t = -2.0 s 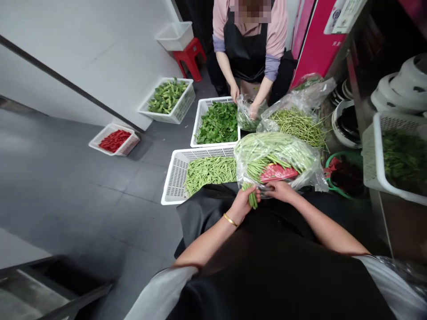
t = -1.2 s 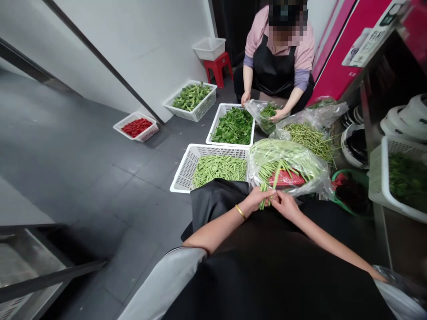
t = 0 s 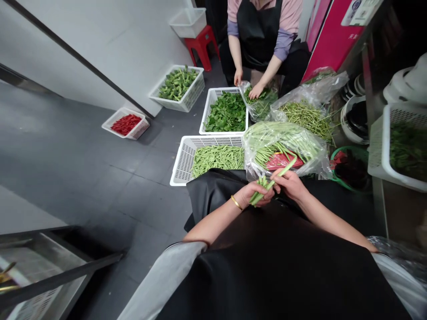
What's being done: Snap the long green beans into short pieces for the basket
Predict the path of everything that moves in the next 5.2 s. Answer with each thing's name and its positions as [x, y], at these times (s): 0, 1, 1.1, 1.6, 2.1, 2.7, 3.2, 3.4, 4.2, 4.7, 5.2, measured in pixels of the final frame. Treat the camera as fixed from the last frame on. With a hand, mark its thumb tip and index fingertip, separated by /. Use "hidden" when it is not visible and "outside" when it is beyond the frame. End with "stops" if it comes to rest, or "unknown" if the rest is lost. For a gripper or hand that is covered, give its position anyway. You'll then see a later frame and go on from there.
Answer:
bunch of green bean pieces: [259, 191] [267, 184] [261, 175] [253, 179] [256, 181] [256, 185] [253, 182] [262, 181] [250, 176] [255, 181] [260, 184]
long green bean: [282, 172] [271, 194] [268, 180] hidden hidden hidden hidden hidden hidden hidden hidden
long green bean: hidden hidden hidden [283, 155] [262, 176] [269, 176] [277, 171] [263, 193] hidden hidden hidden
long green bean: hidden hidden hidden hidden hidden hidden hidden hidden hidden [278, 159] [266, 180]
left hand: [270, 189]/[266, 194] [276, 187]/[275, 185] [268, 172]/[267, 175] [263, 175]/[262, 178] [266, 174]/[262, 175] [267, 184]/[270, 184] [262, 175]/[262, 177] [270, 182]/[266, 178] [256, 170]/[255, 173] [264, 177]/[263, 176] [270, 178]/[266, 178]
right hand: [275, 175]/[270, 177] [276, 179]/[276, 191] [282, 168]/[277, 180] [285, 163]/[288, 165] [272, 186]/[277, 192] [271, 208]/[271, 209] [267, 176]/[272, 179] [259, 196]/[266, 197] [270, 184]/[274, 185] [280, 168]/[283, 175] [270, 190]/[271, 193]

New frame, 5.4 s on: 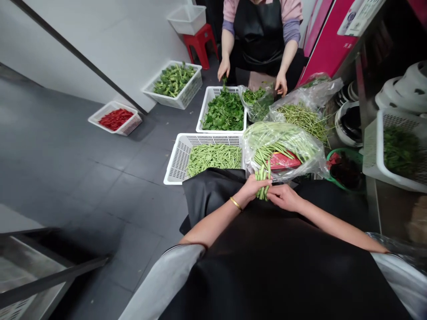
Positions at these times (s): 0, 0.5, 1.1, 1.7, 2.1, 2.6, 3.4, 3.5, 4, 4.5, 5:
bunch of green bean pieces: [263, 182] [258, 178] [259, 187] [261, 183] [265, 183] [254, 175] [257, 179] [256, 179] [258, 188] [257, 182] [267, 188]
long green bean: [269, 173] [263, 178] [279, 175] [265, 191] hidden hidden hidden hidden hidden hidden hidden
long green bean: hidden hidden hidden hidden hidden hidden [264, 178] [264, 178] [274, 175] [276, 173] hidden
left hand: [274, 183]/[271, 179] [267, 172]/[262, 174] [271, 188]/[270, 188] [273, 186]/[266, 182] [275, 183]/[269, 181] [259, 173]/[258, 170] [268, 174]/[264, 170] [266, 174]/[262, 170] [266, 189]/[272, 188] [268, 179]/[267, 179] [275, 196]/[273, 191]
right hand: [269, 193]/[272, 201] [266, 185]/[269, 192] [272, 183]/[271, 180] [270, 191]/[275, 193] [271, 176]/[272, 183] [272, 167]/[276, 170] [275, 187]/[276, 194] [276, 185]/[277, 192] [281, 199]/[283, 198] [269, 181]/[272, 181] [280, 190]/[279, 188]

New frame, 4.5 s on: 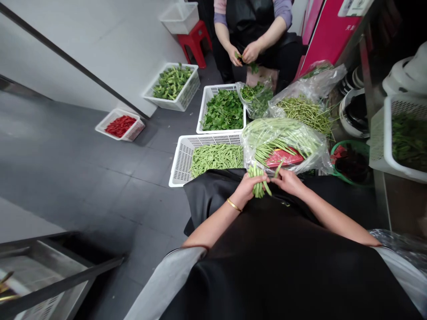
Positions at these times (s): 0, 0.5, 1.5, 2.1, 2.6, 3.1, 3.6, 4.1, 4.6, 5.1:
bunch of green bean pieces: [258, 181] [268, 187] [251, 176] [258, 181] [258, 188] [254, 180] [263, 185] [245, 167] hidden hidden
long green bean: hidden hidden hidden [266, 179] [278, 173] [275, 173] hidden hidden hidden hidden
left hand: [269, 179]/[267, 178] [276, 195]/[274, 190] [257, 174]/[258, 170] [266, 174]/[263, 172] [265, 186]/[268, 181] [262, 176]/[260, 172] [272, 193]/[270, 185] [254, 163]/[251, 163] [222, 147]/[219, 141] [275, 176]/[273, 178]
right hand: [271, 179]/[273, 180] [281, 189]/[280, 187] [272, 163]/[275, 165] [275, 186]/[276, 191] [274, 195]/[274, 188] [267, 186]/[273, 188] [276, 185]/[279, 186] [271, 180]/[273, 183] [287, 157]/[291, 154] [272, 182]/[278, 187]

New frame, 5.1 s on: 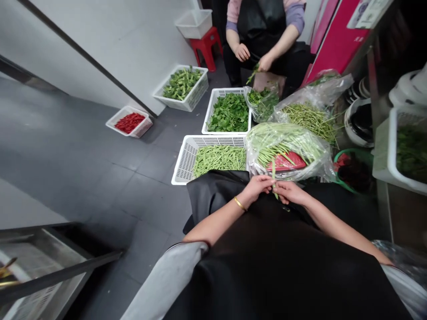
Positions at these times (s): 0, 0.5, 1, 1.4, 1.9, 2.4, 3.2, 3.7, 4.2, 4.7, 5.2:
bunch of green bean pieces: [274, 178] [266, 178] [272, 190] [260, 183] hidden hidden hidden hidden [261, 180] [266, 191] [255, 176]
long green bean: hidden hidden hidden hidden hidden [285, 156] [259, 174] [276, 190] [272, 185] [258, 203] hidden
left hand: [277, 180]/[274, 182] [268, 176]/[266, 178] [274, 192]/[273, 196] [265, 173]/[262, 177] [279, 187]/[275, 192] [270, 173]/[270, 179] [270, 178]/[271, 180] [271, 192]/[263, 200] [273, 183]/[271, 183] [276, 197]/[273, 200] [257, 165]/[262, 170]
right hand: [273, 186]/[279, 192] [275, 192]/[276, 193] [283, 201]/[281, 193] [282, 180]/[283, 181] [275, 187]/[279, 196] [291, 164]/[294, 163] [279, 190]/[282, 198] [281, 197]/[279, 193] [265, 197]/[270, 200] [273, 189]/[279, 196] [278, 171]/[281, 174]

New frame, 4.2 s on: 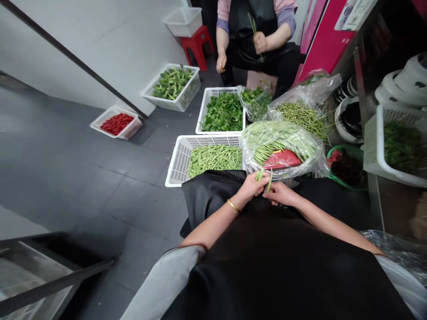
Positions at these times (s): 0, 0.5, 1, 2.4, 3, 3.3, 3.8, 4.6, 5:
bunch of green bean pieces: [259, 177] [263, 188] [252, 174] [258, 184] [260, 181] [260, 182] [262, 178] [266, 183] [253, 167]
long green bean: [270, 181] [256, 200] hidden hidden hidden hidden hidden hidden hidden
long green bean: hidden hidden hidden [265, 183] [270, 174] [277, 172] [263, 189] hidden hidden
left hand: [271, 179]/[268, 180] [274, 193]/[271, 196] [254, 162]/[259, 167] [266, 175]/[266, 174] [266, 184]/[268, 191] [268, 184]/[269, 190] [272, 183]/[265, 183] [272, 187]/[267, 186] [259, 166]/[261, 166]
right hand: [263, 194]/[268, 196] [271, 185]/[277, 192] [275, 168]/[278, 171] [271, 193]/[277, 196] [276, 203]/[274, 196] [269, 176]/[269, 177] [268, 186]/[271, 189] [273, 181]/[277, 184] [271, 164]/[273, 163]

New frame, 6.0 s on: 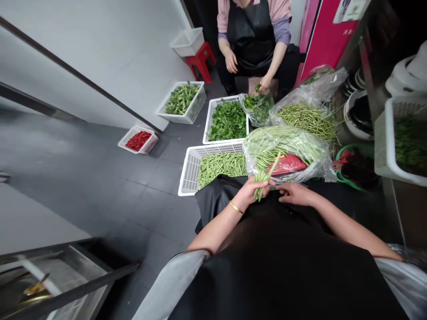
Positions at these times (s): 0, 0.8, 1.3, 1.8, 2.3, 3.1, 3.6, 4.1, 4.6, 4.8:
bunch of green bean pieces: [260, 187] [272, 185] [268, 192] [260, 188] [254, 179] [261, 200] [262, 189] [269, 191] [261, 184] [256, 181]
long green bean: [273, 169] [275, 196] hidden hidden hidden hidden hidden hidden hidden hidden
left hand: [270, 181]/[273, 184] [280, 189]/[275, 186] [278, 191]/[274, 194] [263, 192]/[262, 195] [262, 177]/[264, 177] [271, 197]/[271, 199] [273, 190]/[269, 190] [278, 199]/[274, 197] [269, 190]/[270, 185] [267, 184]/[266, 180]
right hand: [278, 198]/[276, 194] [272, 209]/[277, 208] [278, 185]/[277, 186] [275, 187]/[280, 189] [281, 169]/[282, 171] [280, 192]/[275, 186] [272, 193]/[274, 191] [277, 195]/[284, 200] [273, 182]/[277, 189] [273, 168]/[275, 166]

